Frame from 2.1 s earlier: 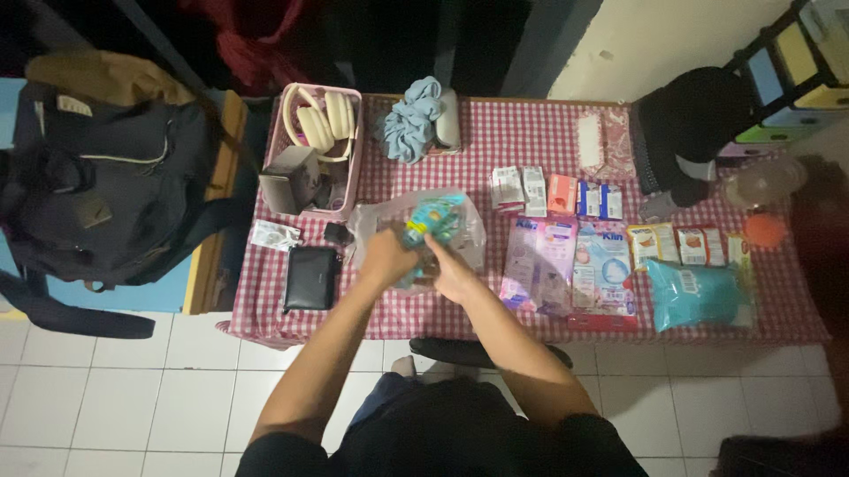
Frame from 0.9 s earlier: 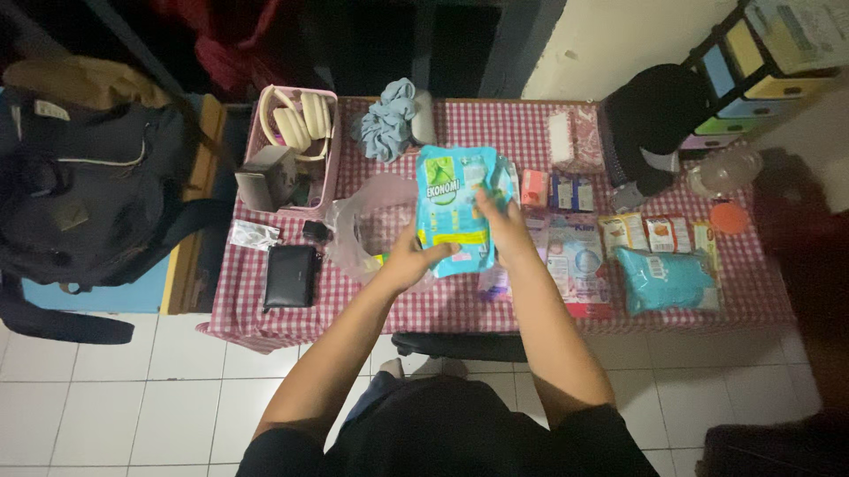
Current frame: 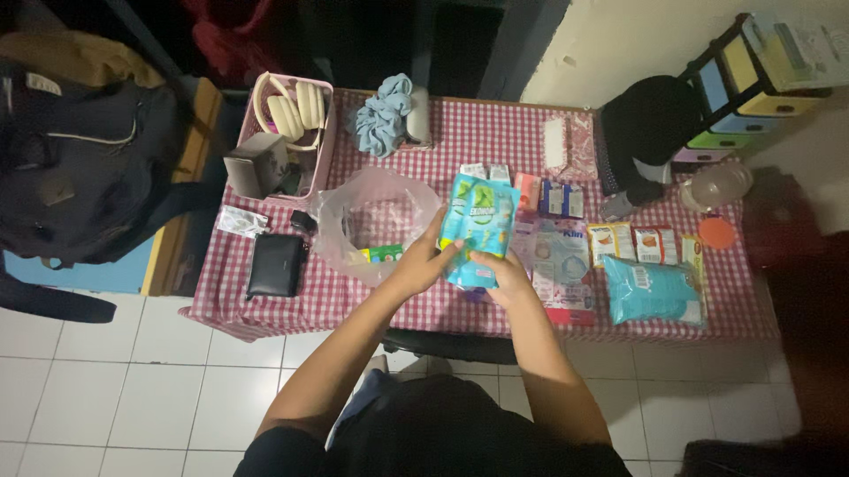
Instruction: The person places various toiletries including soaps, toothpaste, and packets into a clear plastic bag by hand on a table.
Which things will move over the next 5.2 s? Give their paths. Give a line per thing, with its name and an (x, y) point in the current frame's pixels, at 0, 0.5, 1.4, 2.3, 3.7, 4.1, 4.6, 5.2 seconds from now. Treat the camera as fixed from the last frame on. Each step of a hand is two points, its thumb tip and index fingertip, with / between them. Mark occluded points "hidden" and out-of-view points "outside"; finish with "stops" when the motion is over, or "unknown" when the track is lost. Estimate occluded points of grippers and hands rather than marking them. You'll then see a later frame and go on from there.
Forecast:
turquoise Ekonomi soap pouches: (479, 229) (468, 257) stops
white Molto sachet strip: hidden hidden hidden hidden (539, 160) (524, 221) (528, 226) (490, 226)
left hand: (458, 243)/(443, 209) (394, 250)/(381, 228) (369, 228)/(356, 215) (392, 229)/(392, 213) (481, 186)/(518, 212) (506, 199)/(515, 191) (517, 222)/(520, 226) (479, 234)/(469, 207)
right hand: (475, 255)/(471, 237) (455, 267)/(469, 248) (406, 267)/(403, 244) (408, 201)/(412, 195) (545, 169)/(536, 186) (539, 232)/(527, 222) (555, 211)/(523, 217) (491, 233)/(496, 215)

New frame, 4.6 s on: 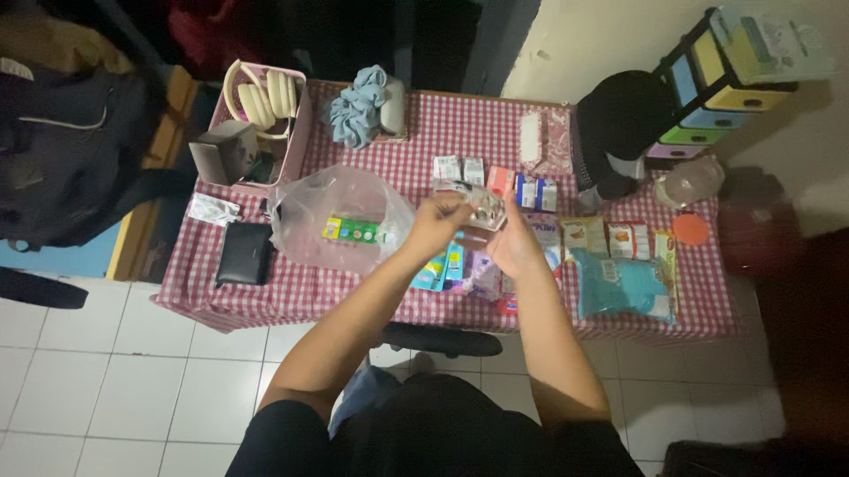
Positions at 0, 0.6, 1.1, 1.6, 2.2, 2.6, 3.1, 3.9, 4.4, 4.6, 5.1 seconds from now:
clear plastic bag: (341, 219) (341, 219) (341, 219) (344, 209) (349, 227) (339, 237) (311, 221) (225, 189) (171, 219) (171, 226) (215, 235)
white Molto sachet strip: (480, 209) (448, 211) (444, 209) (413, 177) (390, 164) stops
green toothpaste box: (357, 231) (357, 231) (357, 231) (357, 231) (370, 231) (355, 241) (333, 224) (342, 181) (350, 190) (364, 213) (378, 211)
left hand: (473, 206)/(478, 211) (442, 221)/(432, 194) (394, 225)/(397, 224) (354, 223)/(352, 224) (358, 224)/(356, 217) (353, 256)/(343, 236) (329, 230)/(322, 200) (323, 216)/(311, 178) (319, 220)/(315, 201) (243, 210)/(209, 176) (235, 232)/(176, 194)
right hand: (509, 195)/(479, 202) (452, 219)/(458, 202) (444, 225)/(445, 217) (427, 195)/(435, 194) (403, 239)/(402, 234) (362, 269)/(373, 252) (344, 232)/(362, 207) (400, 173)/(399, 167) (358, 222)/(361, 216) (373, 238)/(374, 238) (390, 245)/(401, 241)

